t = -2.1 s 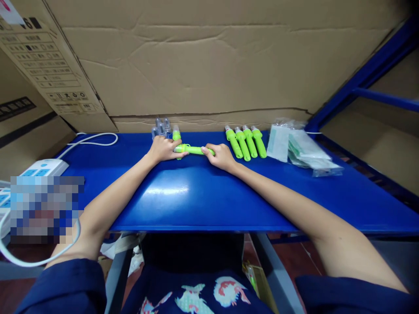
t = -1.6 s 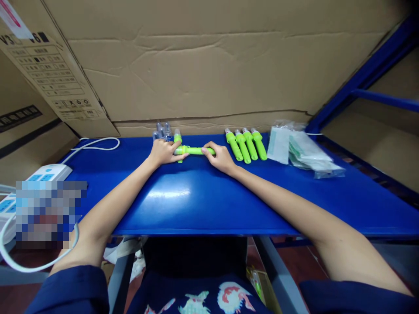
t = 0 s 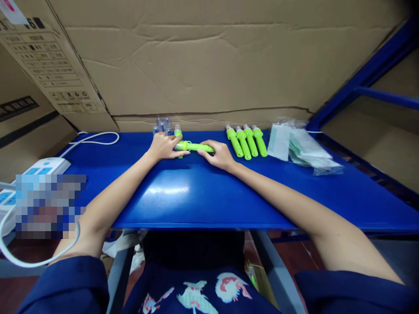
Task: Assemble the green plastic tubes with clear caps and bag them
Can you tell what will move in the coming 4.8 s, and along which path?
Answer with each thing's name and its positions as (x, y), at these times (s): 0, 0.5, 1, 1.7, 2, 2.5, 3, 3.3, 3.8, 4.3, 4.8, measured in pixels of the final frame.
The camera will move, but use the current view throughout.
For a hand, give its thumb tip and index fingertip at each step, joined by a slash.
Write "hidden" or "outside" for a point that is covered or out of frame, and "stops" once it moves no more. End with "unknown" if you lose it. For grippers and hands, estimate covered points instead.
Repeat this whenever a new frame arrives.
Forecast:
green tube with clear cap: (192, 147) (193, 149) (193, 149) (193, 149) (194, 148) (198, 134) (201, 134) (199, 137) (191, 143) stops
left hand: (189, 153)/(178, 141) (190, 155)/(179, 144) (189, 155)/(184, 141) (189, 156)/(180, 143) (190, 154)/(183, 142) (185, 139)/(178, 118) (163, 129)/(155, 119) (161, 132)/(159, 124) (168, 135)/(160, 118) (166, 129)/(160, 123) (161, 122)/(155, 118)
right hand: (198, 151)/(198, 147) (199, 151)/(199, 149) (199, 151)/(200, 149) (198, 150)/(201, 153) (200, 146)/(206, 155) (205, 136)/(209, 144) (210, 139)/(208, 142) (209, 142)/(207, 141) (194, 157)/(193, 143) (195, 157)/(191, 150) (228, 133)/(230, 129)

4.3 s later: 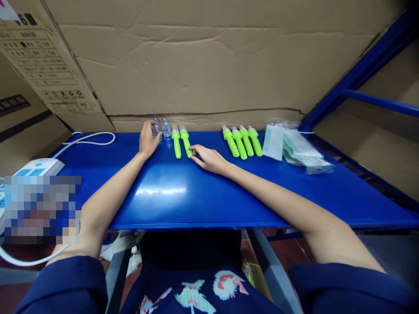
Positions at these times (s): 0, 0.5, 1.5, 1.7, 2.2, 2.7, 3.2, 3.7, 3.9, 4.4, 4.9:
green plastic tube: (230, 141) (227, 136) (207, 147) (201, 149) (209, 152) (213, 151) (201, 153) (200, 147) (203, 144) (202, 146) (202, 148)
clear plastic cap: (155, 129) (151, 125) (151, 129) (153, 129) (155, 129) (157, 127) (175, 134) (180, 137) (184, 138) (188, 146) (186, 148)
left hand: (164, 129)/(157, 123) (158, 122)/(152, 119) (152, 120)/(155, 130) (155, 122)/(157, 131) (156, 124)/(157, 128) (160, 125)/(160, 125) (164, 125)/(167, 127) (185, 138)/(182, 131) (191, 143)/(186, 133) (192, 152)/(194, 141) (195, 155)/(191, 140)
right hand: (192, 157)/(188, 151) (224, 134)/(226, 129) (206, 141)/(206, 131) (198, 144)/(194, 131) (202, 150)/(197, 138) (205, 149)/(201, 139) (193, 154)/(186, 141) (193, 151)/(195, 137) (196, 147)/(197, 140) (198, 148)/(195, 141) (195, 153)/(195, 143)

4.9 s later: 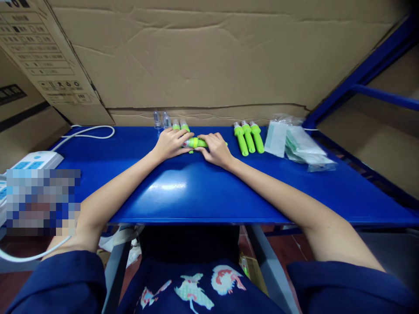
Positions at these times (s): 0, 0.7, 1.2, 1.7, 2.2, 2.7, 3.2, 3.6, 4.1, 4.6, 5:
green plastic tube: (202, 143) (199, 147) (196, 145) (193, 130) (194, 136) (195, 138) (197, 142) (198, 131) (196, 133) (197, 135) (197, 137)
clear plastic cap: (187, 143) (188, 147) (183, 146) (168, 132) (170, 136) (173, 141) (175, 143) (173, 136) (172, 138) (172, 141) (173, 142)
left hand: (195, 150)/(192, 135) (198, 154)/(193, 141) (194, 147)/(186, 141) (179, 129)/(174, 130) (180, 133)/(175, 135) (187, 145)/(178, 135) (186, 146)/(179, 139) (184, 134)/(178, 135) (181, 134)/(176, 138) (186, 145)/(177, 139) (186, 144)/(177, 139)
right hand: (195, 148)/(195, 138) (200, 146)/(200, 151) (196, 145)/(196, 142) (204, 135)/(203, 124) (205, 137)/(203, 134) (213, 132)/(211, 139) (212, 132)/(216, 146) (213, 130)/(209, 127) (213, 130)/(210, 128) (216, 129)/(213, 133) (217, 128)/(216, 139)

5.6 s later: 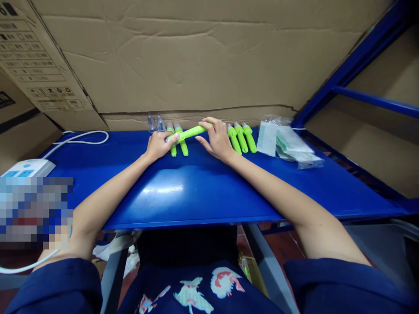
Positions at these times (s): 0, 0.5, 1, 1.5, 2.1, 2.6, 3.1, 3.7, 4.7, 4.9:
green plastic tube: (191, 133) (191, 143) (191, 146) (193, 146) (190, 142) (191, 147) (193, 147) (199, 131) (193, 138) (189, 143)
clear plastic cap: (168, 140) (170, 145) (171, 147) (171, 148) (171, 145) (170, 148) (171, 148) (179, 129) (185, 127) (189, 126)
left hand: (179, 134)/(173, 144) (183, 149)/(171, 145) (183, 152)/(171, 145) (185, 149)/(174, 147) (185, 150)/(173, 139) (184, 152)/(175, 143) (184, 151)/(175, 143) (186, 144)/(184, 127) (169, 134)/(168, 125) (169, 135)/(168, 128)
right hand: (197, 137)/(197, 125) (197, 147)/(199, 141) (198, 147)/(202, 145) (199, 140)/(205, 147) (194, 146)/(197, 136) (195, 149)/(200, 145) (196, 148)/(200, 146) (204, 134)/(207, 132) (196, 144)/(197, 138) (197, 140)/(199, 135)

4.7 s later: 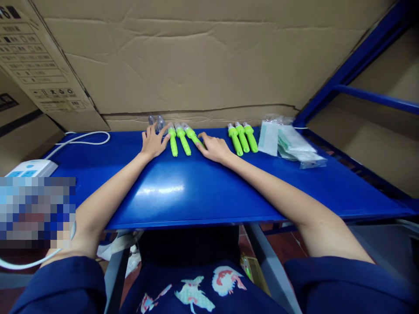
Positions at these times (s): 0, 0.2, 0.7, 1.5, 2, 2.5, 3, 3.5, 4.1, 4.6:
green plastic tube: (235, 140) (235, 140) (234, 137) (218, 140) (221, 145) (217, 144) (210, 139) (199, 143) (202, 142) (201, 140)
clear plastic cap: hidden hidden hidden (164, 136) (165, 135) (165, 133) (169, 127) (180, 129) (185, 132) (185, 131)
left hand: (170, 134)/(169, 125) (170, 135)/(169, 128) (169, 135)/(167, 131) (166, 139)/(167, 131) (166, 138)/(165, 129) (165, 137)/(165, 128) (171, 131)/(170, 121) (176, 128)/(177, 121) (182, 135)/(186, 126) (183, 137)/(187, 126)
right hand: (197, 144)/(199, 138) (198, 140)/(200, 135) (225, 135)/(231, 126) (214, 142)/(216, 131) (212, 141)/(212, 135) (210, 142)/(210, 133) (204, 139)/(202, 127) (195, 148)/(188, 134) (195, 147)/(192, 133) (198, 140)/(195, 133)

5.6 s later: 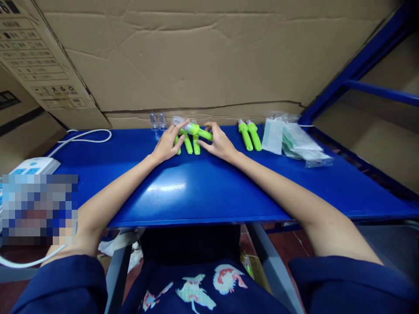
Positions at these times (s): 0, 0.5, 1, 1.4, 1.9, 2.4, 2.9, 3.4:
green plastic tube: (202, 133) (203, 132) (201, 134) (200, 141) (200, 138) (200, 142) (199, 140) (197, 145)
clear plastic cap: (181, 122) (179, 121) (180, 123) (180, 137) (183, 136) (184, 140) (180, 139) (180, 143)
left hand: (185, 138)/(188, 121) (184, 136)/(188, 119) (184, 134)/(188, 121) (187, 139)/(187, 132) (192, 144)/(189, 130) (194, 150)/(188, 135) (192, 139)/(179, 143) (192, 145)/(179, 142)
right hand: (198, 139)/(201, 128) (202, 138)/(202, 132) (203, 135)/(201, 136) (198, 146)/(200, 138) (201, 140)/(200, 139) (199, 141)/(200, 146) (196, 144)/(197, 138) (195, 144)/(195, 147)

